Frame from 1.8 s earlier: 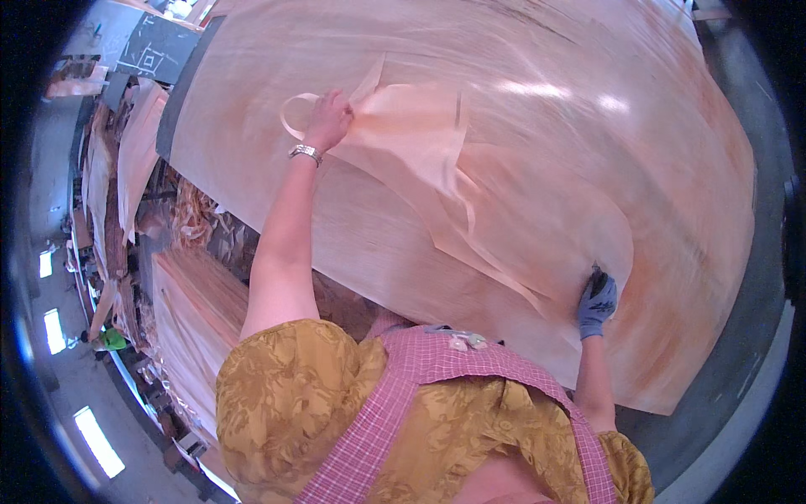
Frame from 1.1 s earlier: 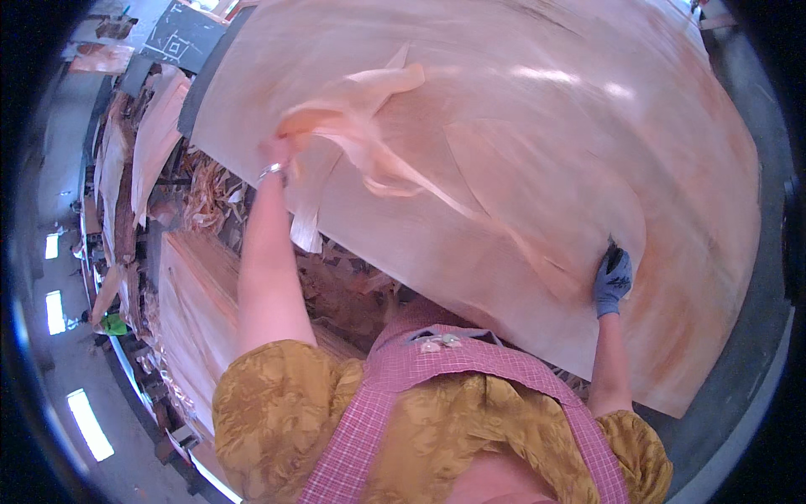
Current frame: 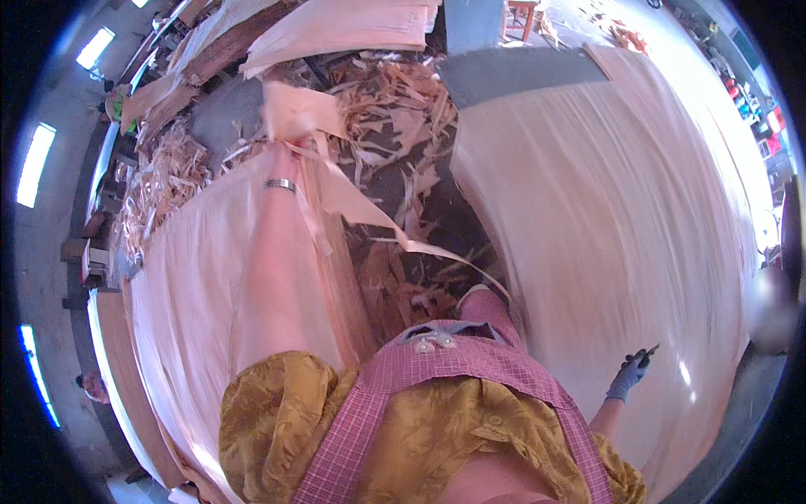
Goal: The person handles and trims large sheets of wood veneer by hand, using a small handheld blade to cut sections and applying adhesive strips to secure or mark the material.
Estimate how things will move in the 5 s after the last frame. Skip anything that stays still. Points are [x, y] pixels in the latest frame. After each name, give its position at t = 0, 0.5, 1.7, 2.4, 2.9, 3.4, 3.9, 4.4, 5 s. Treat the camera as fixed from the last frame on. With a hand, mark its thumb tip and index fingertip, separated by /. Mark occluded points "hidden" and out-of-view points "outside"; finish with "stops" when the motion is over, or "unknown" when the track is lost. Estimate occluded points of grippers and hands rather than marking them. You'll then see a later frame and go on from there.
small handheld blade: [650, 352] [593, 145] [528, 76] outside [518, 108] [534, 366] [604, 434] [604, 421] [590, 477]
ragged veneer offcut: [315, 145] [323, 94] hidden hidden hidden hidden hidden hidden hidden
white adhesive tape strip: hidden hidden outside outside [467, 78] [556, 351] [615, 408] [619, 398] [594, 464]
left hand: [279, 133]/[285, 131] [286, 82]/[276, 80] outside outside [525, 88]/[522, 95] [590, 343]/[585, 339] [645, 388]/[643, 380] [624, 386]/[638, 388] [605, 442]/[612, 446]
right hand: [643, 351]/[641, 350] [594, 140]/[591, 139] [526, 67]/[528, 69] outside [506, 83]/[546, 100] [535, 359]/[545, 359] [602, 425]/[599, 420] [600, 414]/[598, 410] [586, 474]/[584, 471]

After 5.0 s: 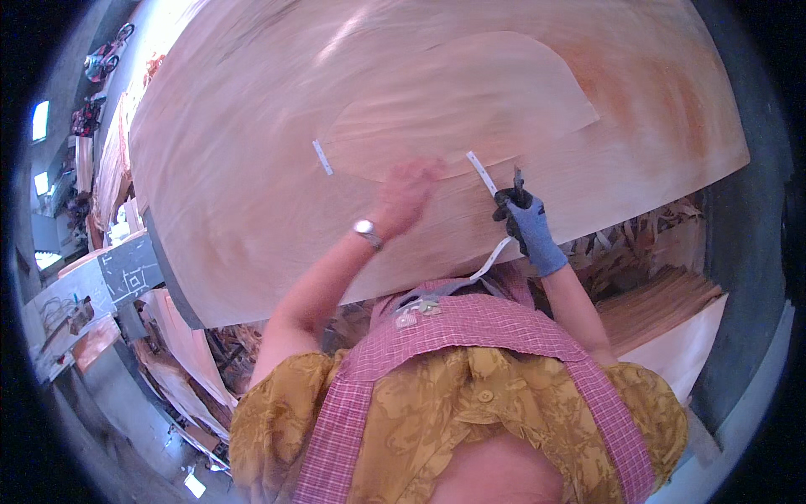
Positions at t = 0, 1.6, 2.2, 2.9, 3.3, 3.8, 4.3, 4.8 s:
small handheld blade: [518, 181] [596, 101] [611, 131] [624, 120] [641, 119] [664, 109] [653, 158] [649, 170]
white adhesive tape strip: [487, 180] [589, 163] [594, 134] [365, 280] [351, 297] [387, 334] [390, 316] [417, 318]
large veneer sheet: [403, 107] [403, 107] [403, 107] [393, 73] [390, 90] [422, 126] [436, 132] [435, 141]
oval veneer patch: [460, 107] [460, 107] [460, 107] [460, 107] [449, 125] [522, 194] [504, 243] [514, 229]
left hand: [425, 190]/[438, 169] [573, 132]/[582, 100] [588, 156]/[598, 124] [319, 180]/[291, 176] [307, 208]/[280, 204] [347, 219]/[312, 216] [347, 225]/[313, 219] [412, 191]/[381, 177]
right hand: [501, 197]/[498, 197] [589, 114]/[600, 116] [602, 142]/[602, 152] [616, 126]/[623, 110] [643, 130]/[646, 113] [666, 117]/[671, 106] [653, 162]/[661, 148] [653, 173]/[661, 158]

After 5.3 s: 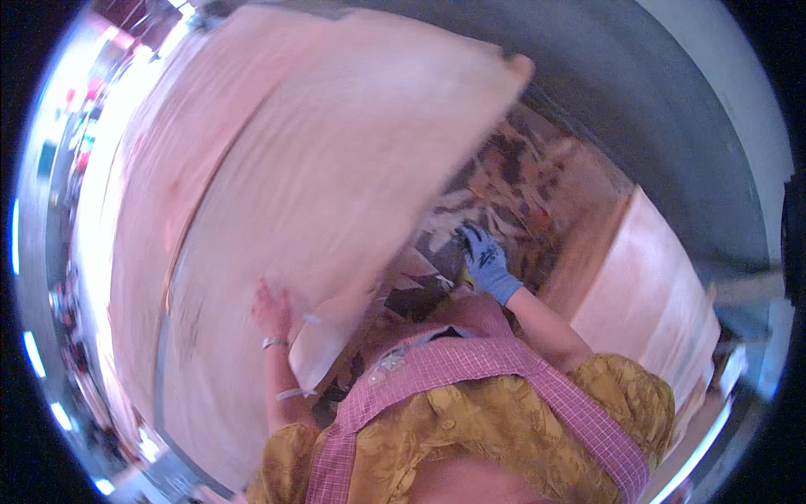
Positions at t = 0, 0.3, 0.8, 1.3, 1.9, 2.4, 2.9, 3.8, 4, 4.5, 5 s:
small handheld blade: [460, 236] [528, 254] [551, 198] [546, 202] [568, 188] [629, 58] outside [239, 237] [248, 258] [229, 304] [221, 329]
white adhesive tape strip: [292, 393] [281, 329] [399, 147] hidden hidden [428, 157] [509, 108] [321, 465] [311, 465] [283, 464] [273, 469]
large veneer sheet: [321, 202] [353, 162] [413, 110] hidden hidden [381, 113] [364, 148] stops
oval veneer patch: [327, 334] [343, 313] hidden hidden hidden hidden hidden hidden hidden hidden hidden
medium rectangular veneer sheet: [586, 176] [586, 176] [586, 176] [586, 176] [614, 160] [636, 46] outside [225, 325] [222, 334] [201, 376] [204, 373]
left hand: [282, 292]/[259, 279] [302, 206]/[277, 198] [435, 76]/[421, 59] unknown
right hand: [462, 248]/[462, 230] [531, 259]/[532, 250] [552, 203]/[553, 200] [548, 205]/[552, 202] [569, 188]/[570, 188] [624, 70]/[626, 71] outside [247, 231]/[228, 202] [250, 263]/[233, 239] [233, 302]/[219, 284] [224, 326]/[212, 310]

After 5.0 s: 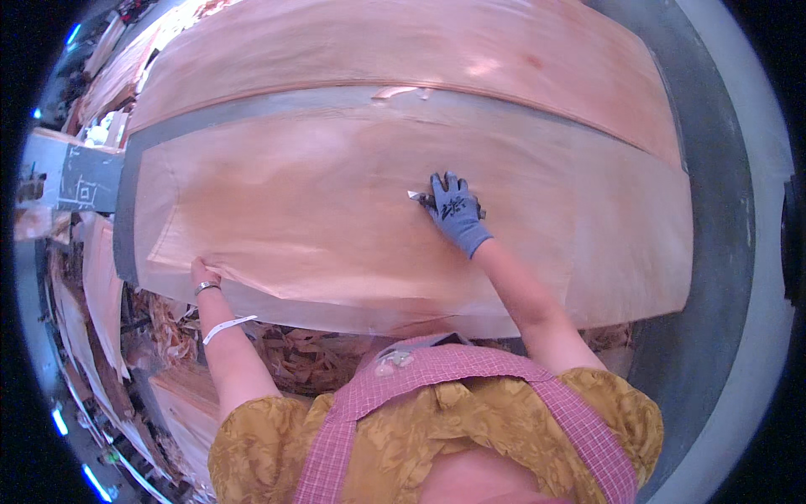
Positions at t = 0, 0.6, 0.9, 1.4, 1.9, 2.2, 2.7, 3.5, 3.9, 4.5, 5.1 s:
small handheld blade: [419, 198] [486, 137] [488, 152] [487, 138] [486, 235] [500, 229] [463, 121] [445, 165] [453, 167] [458, 160] [395, 137]
white adhesive tape strip: [228, 326] [222, 296] [238, 241] [229, 231] [220, 253] [216, 256] [209, 203] [223, 228] [232, 245] [230, 243] [244, 237]
medium rectangular veneer sheet: [359, 214] [343, 206] [347, 210] [355, 210] [373, 241] [362, 242] [340, 201] [327, 206] [336, 206] [342, 210] [314, 219]
left hand: [198, 252]/[206, 248] [194, 207]/[178, 209] [284, 146]/[281, 121] [281, 140]/[283, 118] [272, 158]/[275, 138] [271, 159]/[269, 145] [244, 148]/[240, 138] [261, 132]/[248, 107] [265, 145]/[246, 130] [275, 141]/[261, 119] [264, 136]/[250, 123]
right hand: [428, 203]/[437, 176] [490, 141]/[491, 126] [493, 156]/[498, 150] [497, 146]/[500, 137] [497, 234]/[499, 217] [506, 221]/[511, 206] [471, 127]/[476, 117] [454, 169]/[462, 146] [454, 169]/[466, 147] [458, 161]/[471, 142] [392, 146]/[399, 136]

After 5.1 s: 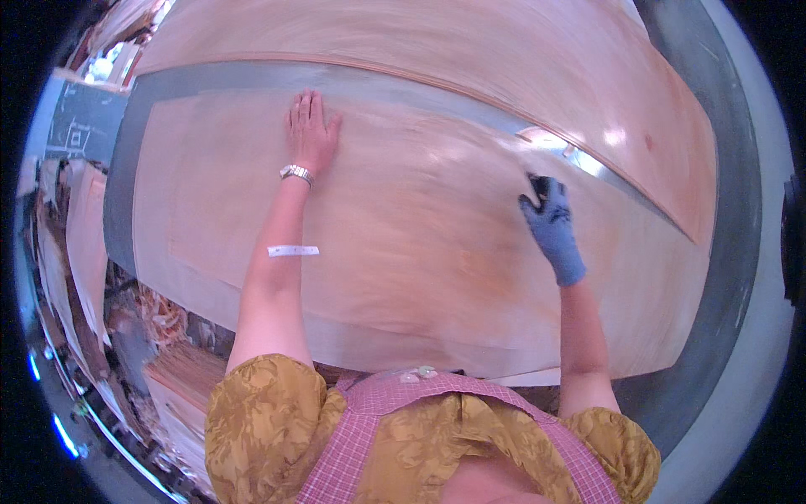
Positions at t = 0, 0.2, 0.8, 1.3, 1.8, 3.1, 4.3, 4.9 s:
small handheld blade: [534, 181] [401, 126] [356, 126] [417, 226] [504, 253] [513, 377] [634, 218] [618, 204]
white adhesive tape strip: [292, 251] [300, 244] [314, 241] [332, 276] [403, 315] [390, 277] [608, 203] [613, 213]
medium rectangular veneer sheet: [378, 220] [378, 220] [378, 220] [378, 220] [378, 220] [435, 312] [501, 305] [501, 305]
left hand: [337, 116]/[316, 91] [324, 112]/[312, 94] [326, 110]/[328, 94] [395, 150]/[376, 118] [482, 189]/[480, 155] [484, 175]/[475, 147] [567, 204]/[577, 182] [592, 220]/[597, 203]
right hand: [530, 193]/[537, 180] [418, 150]/[425, 144] [365, 142]/[374, 134] [431, 241]/[436, 230] [523, 256]/[518, 250] [516, 373]/[516, 361] [612, 226]/[607, 223] [614, 214]/[616, 209]

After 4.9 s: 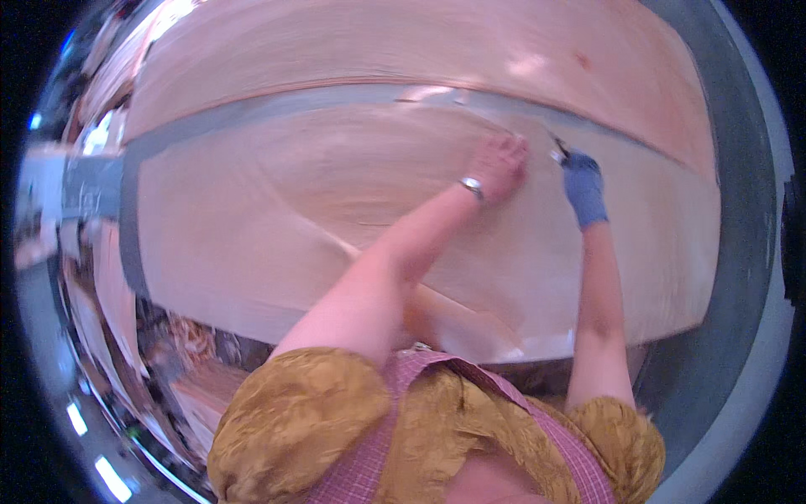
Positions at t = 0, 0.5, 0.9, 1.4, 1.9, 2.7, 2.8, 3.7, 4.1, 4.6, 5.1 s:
small handheld blade: [559, 145] [422, 130] [270, 108] [280, 105] [279, 105] [277, 104] [276, 104] [271, 87] [271, 90] [259, 88] [277, 106]
white adhesive tape strip: [557, 156] [397, 150] [262, 132] [270, 126] [269, 127] [268, 127] [266, 127] [266, 97] [267, 105] [269, 113] [272, 122]
medium rectangular veneer sheet: [327, 258] [237, 250] [247, 258] [248, 255] [257, 260] [251, 265] [250, 265] [224, 250] stops
left hand: [521, 169]/[525, 149] [299, 214]/[298, 188] [242, 183]/[240, 161] [257, 187]/[258, 182] [270, 195]/[268, 187] [271, 202]/[268, 194] [269, 208]/[265, 199] [271, 156]/[256, 135] [279, 157]/[258, 137] [279, 157]/[259, 142] [263, 158]/[260, 167]
right hand: [556, 156]/[560, 151] [407, 153]/[407, 157] [267, 131]/[272, 133] [276, 128]/[278, 130] [274, 127]/[279, 130] [273, 128]/[277, 130] [272, 129]/[277, 130] [270, 97]/[279, 89] [269, 103]/[276, 99] [260, 105]/[267, 103] [278, 122]/[287, 120]

